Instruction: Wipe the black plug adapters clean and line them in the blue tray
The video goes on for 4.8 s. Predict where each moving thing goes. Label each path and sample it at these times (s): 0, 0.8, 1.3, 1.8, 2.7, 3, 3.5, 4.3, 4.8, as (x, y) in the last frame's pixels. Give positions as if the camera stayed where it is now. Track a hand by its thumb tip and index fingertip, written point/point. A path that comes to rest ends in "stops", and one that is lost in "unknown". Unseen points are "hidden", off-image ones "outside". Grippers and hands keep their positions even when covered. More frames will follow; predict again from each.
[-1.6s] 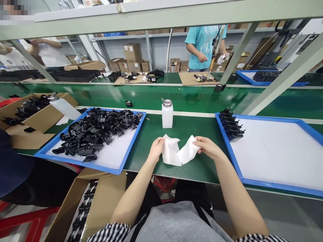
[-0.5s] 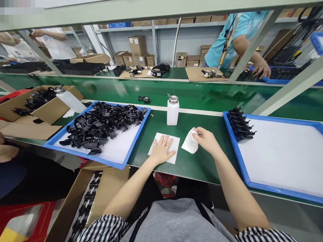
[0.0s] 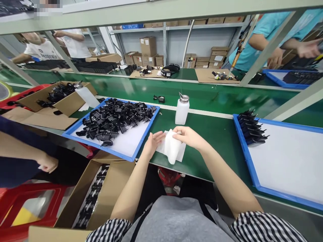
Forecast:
white wipe sheet: (164, 146) (164, 146) (164, 146) (164, 146) (174, 156) (176, 159) (176, 152) (176, 147) (176, 148)
white wipe sheet: (172, 146) (168, 144) (169, 145) (172, 146) (175, 157) (176, 159) (177, 152) stops
black adapter body with circuit board: (161, 99) (161, 99) (161, 99) (161, 99) (161, 99) (161, 99) (161, 99) (190, 115) (198, 120)
left hand: (152, 131)/(163, 132) (164, 150)/(165, 149) (163, 150)/(164, 151) (161, 145)/(162, 143) (170, 175)/(176, 166) (165, 167)/(169, 167) (166, 148)/(167, 145) (188, 174)/(188, 153) (189, 172)/(187, 152)
right hand: (173, 134)/(174, 136) (170, 132)/(168, 132) (170, 133)/(167, 132) (178, 132)/(177, 130) (186, 179)/(182, 163) (188, 173)/(187, 173) (187, 149)/(188, 151) (215, 106)/(221, 101) (194, 126)/(196, 121)

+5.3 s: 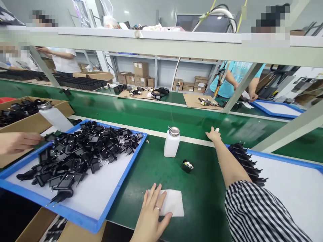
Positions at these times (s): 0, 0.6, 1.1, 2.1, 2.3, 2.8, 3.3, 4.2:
white wipe sheet: (167, 202) (167, 206) (164, 212) (164, 213) (164, 213) (165, 216) (170, 214) (181, 211)
white wipe sheet: (167, 202) (167, 202) (165, 203) (164, 202) (164, 203) (165, 204) (168, 202) (174, 201)
black adapter body with circuit board: (187, 166) (187, 166) (189, 170) (205, 214) stops
small black plastic cover: (181, 155) (202, 163) (204, 170) (207, 182) stops
left hand: (166, 210)/(167, 192) (161, 210)/(165, 200) (166, 227)/(166, 203) (154, 204)/(156, 195) (151, 202)/(151, 188) (150, 207)/(153, 198) (157, 206)/(162, 187) (175, 210)/(179, 195)
right hand: (207, 132)/(211, 129) (202, 162)/(199, 154) (187, 173)/(186, 166) (166, 227)/(164, 204) (167, 225)/(163, 204) (164, 224)/(161, 205) (173, 236)/(170, 216) outside/(174, 229)

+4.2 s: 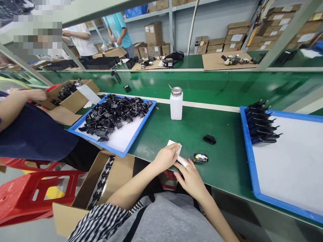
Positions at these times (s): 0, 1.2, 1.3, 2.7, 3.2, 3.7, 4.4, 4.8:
white wipe sheet: (175, 148) (161, 158) (163, 157) (176, 88) (174, 91) (177, 89) (178, 85) (178, 88)
white wipe sheet: (175, 148) (161, 158) (163, 157) (176, 88) (174, 91) (177, 89) (178, 85) (178, 88)
black adapter body with circuit board: (127, 88) (127, 88) (127, 88) (127, 88) (127, 88) (160, 83) (152, 138) (157, 144)
left hand: (175, 153)/(181, 146) (158, 152)/(166, 151) (158, 149)/(167, 148) (169, 146)/(174, 144) (154, 93)/(152, 89) (167, 90)/(163, 90) (163, 142)/(162, 136) (167, 146)/(166, 139)
right hand: (176, 171)/(173, 163) (174, 160)/(172, 152) (165, 158)/(162, 153) (181, 92)/(175, 84) (180, 93)/(171, 86) (181, 93)/(172, 87) (181, 87)/(176, 82) (180, 90)/(175, 84)

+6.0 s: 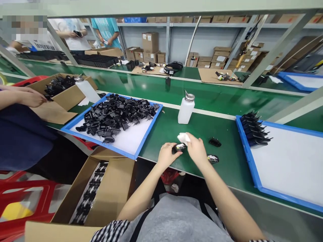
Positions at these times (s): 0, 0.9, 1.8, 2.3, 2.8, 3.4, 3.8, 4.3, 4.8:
white wipe sheet: (184, 138) (195, 142) hidden hidden hidden (237, 163) stops
white wipe sheet: (184, 138) (195, 142) hidden hidden hidden (237, 163) stops
black two-pin plug cap: hidden hidden (108, 140) (108, 140) (136, 130) (177, 138) (181, 145) stops
left hand: (180, 152)/(177, 145) (180, 153)/(178, 145) (117, 140)/(113, 135) (110, 142)/(111, 139) (128, 126)/(134, 134) (181, 139)/(179, 139) (176, 153)/(174, 144) (180, 152)/(179, 146) (180, 152)/(178, 146)
right hand: (191, 139)/(184, 132) (198, 148)/(191, 137) unknown

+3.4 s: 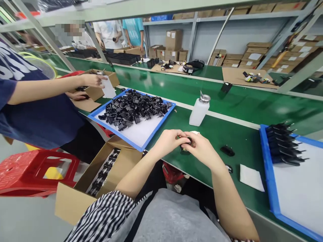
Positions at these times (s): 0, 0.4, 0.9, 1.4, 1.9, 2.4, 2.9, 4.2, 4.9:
black adapter body with circuit board: (185, 148) (188, 149) (189, 150) (188, 149) (193, 148) (194, 148) (188, 150) (181, 149) (181, 149)
black two-pin plug cap: (184, 138) (188, 146) (189, 148) (188, 147) (192, 146) (190, 147) (188, 147) (182, 147) (182, 147)
left hand: (188, 139)/(186, 139) (182, 153)/(181, 143) (186, 153)/(186, 146) (186, 153)/(185, 146) (185, 152)/(185, 149) (187, 149)/(187, 150) (185, 153)/(187, 145) (158, 116)/(160, 115) (198, 170)/(193, 153)
right hand: (184, 144)/(181, 136) (189, 148)/(188, 144) (190, 151)/(188, 145) (190, 152)/(188, 149) (190, 153)/(189, 150) (191, 153)/(189, 151) (189, 152)/(188, 147) (194, 150)/(193, 141) (199, 154)/(197, 153)

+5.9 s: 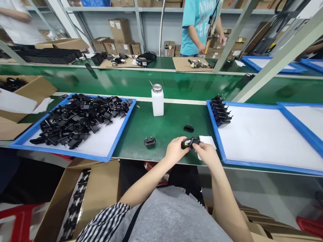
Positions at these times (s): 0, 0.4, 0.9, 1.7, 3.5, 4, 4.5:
black adapter body with circuit board: (187, 143) (186, 144) (189, 142) (192, 141) hidden hidden (180, 147)
black two-pin plug cap: (195, 141) (188, 141) (189, 140) (192, 140) hidden hidden (179, 146)
left hand: (188, 148)/(187, 138) (190, 146)/(190, 138) (188, 147)/(188, 139) (187, 148)/(186, 145) unknown
right hand: (193, 143)/(196, 153) (190, 141)/(194, 148) (191, 145)/(188, 138) (191, 146)/(190, 143) unknown

